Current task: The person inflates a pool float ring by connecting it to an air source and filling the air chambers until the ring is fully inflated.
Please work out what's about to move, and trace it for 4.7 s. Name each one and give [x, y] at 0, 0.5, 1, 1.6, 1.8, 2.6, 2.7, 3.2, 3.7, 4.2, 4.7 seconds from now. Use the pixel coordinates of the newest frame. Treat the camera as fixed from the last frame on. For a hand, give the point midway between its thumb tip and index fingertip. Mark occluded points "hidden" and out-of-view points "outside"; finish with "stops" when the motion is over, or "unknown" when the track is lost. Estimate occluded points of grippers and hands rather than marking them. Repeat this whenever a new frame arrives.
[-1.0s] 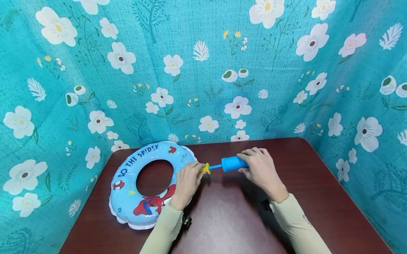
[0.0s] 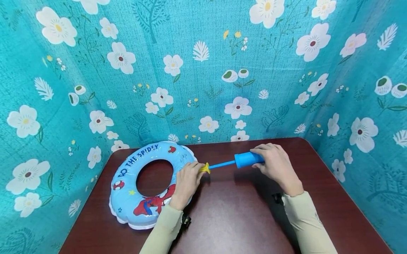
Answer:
blue hand air pump with yellow nozzle: [246, 159] [227, 165] [227, 165] [236, 162] [228, 165] [245, 161] [243, 162] [222, 168] [227, 166] [243, 161] [222, 168]
right hand: [255, 159] [235, 164] [235, 163] [244, 160] [235, 164] [252, 161] [250, 162] [229, 168] [236, 165] [252, 161] [230, 168]

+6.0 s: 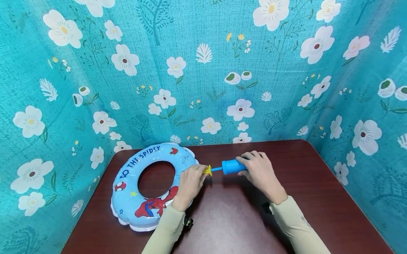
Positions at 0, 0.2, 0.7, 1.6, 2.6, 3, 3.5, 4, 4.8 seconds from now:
blue hand air pump with yellow nozzle: [233, 167] [224, 170] [232, 168] [223, 171] [240, 164] [224, 170] [240, 164] [232, 166] [238, 166]
right hand: [241, 166] [232, 170] [240, 167] [230, 170] [248, 163] [230, 169] [248, 162] [240, 165] [246, 164]

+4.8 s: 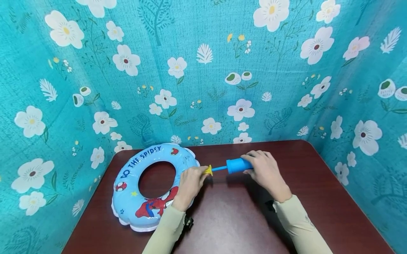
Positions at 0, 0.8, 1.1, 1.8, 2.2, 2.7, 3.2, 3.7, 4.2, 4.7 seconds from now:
blue hand air pump with yellow nozzle: [238, 166] [226, 170] [224, 171] [237, 167] [223, 169] [241, 164] [224, 168] [238, 164] [238, 165] [224, 169]
right hand: [246, 164] [234, 170] [231, 171] [246, 167] [232, 170] [249, 163] [232, 168] [246, 163] [246, 164] [232, 169]

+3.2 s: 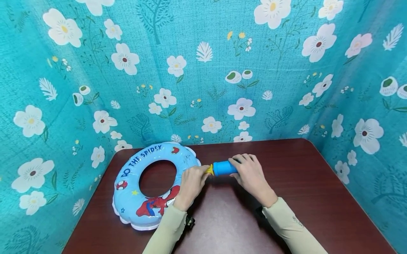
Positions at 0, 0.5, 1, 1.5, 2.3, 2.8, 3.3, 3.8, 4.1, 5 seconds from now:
blue hand air pump with yellow nozzle: [225, 168] [238, 163] [239, 164] [224, 169] [236, 164] [224, 170] [239, 164] [229, 168] [223, 169] [232, 167]
right hand: [233, 167] [247, 162] [246, 163] [232, 168] [244, 163] [231, 169] [247, 163] [236, 167] [231, 169] [239, 167]

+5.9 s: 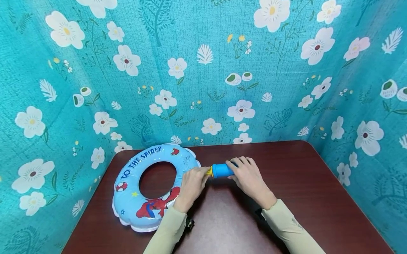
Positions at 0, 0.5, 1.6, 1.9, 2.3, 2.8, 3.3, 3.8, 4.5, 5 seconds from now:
blue hand air pump with yellow nozzle: [223, 170] [227, 169] [224, 172] [226, 171] [244, 166] [226, 170] [233, 168] stops
right hand: [230, 170] [236, 169] [232, 171] [235, 170] [252, 165] [233, 169] [241, 167] stops

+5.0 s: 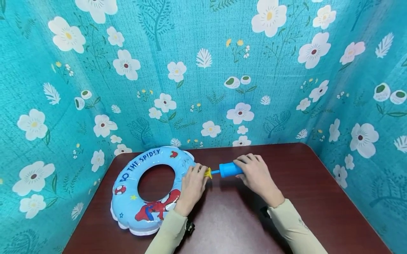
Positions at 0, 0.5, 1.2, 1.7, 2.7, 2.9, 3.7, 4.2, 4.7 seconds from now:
blue hand air pump with yellow nozzle: [231, 169] [223, 173] [238, 170] [223, 174] [226, 172] [223, 173] [234, 170] [224, 173] [244, 167]
right hand: [238, 169] [230, 174] [245, 170] [229, 174] [232, 172] [230, 173] [240, 170] [232, 172] [252, 167]

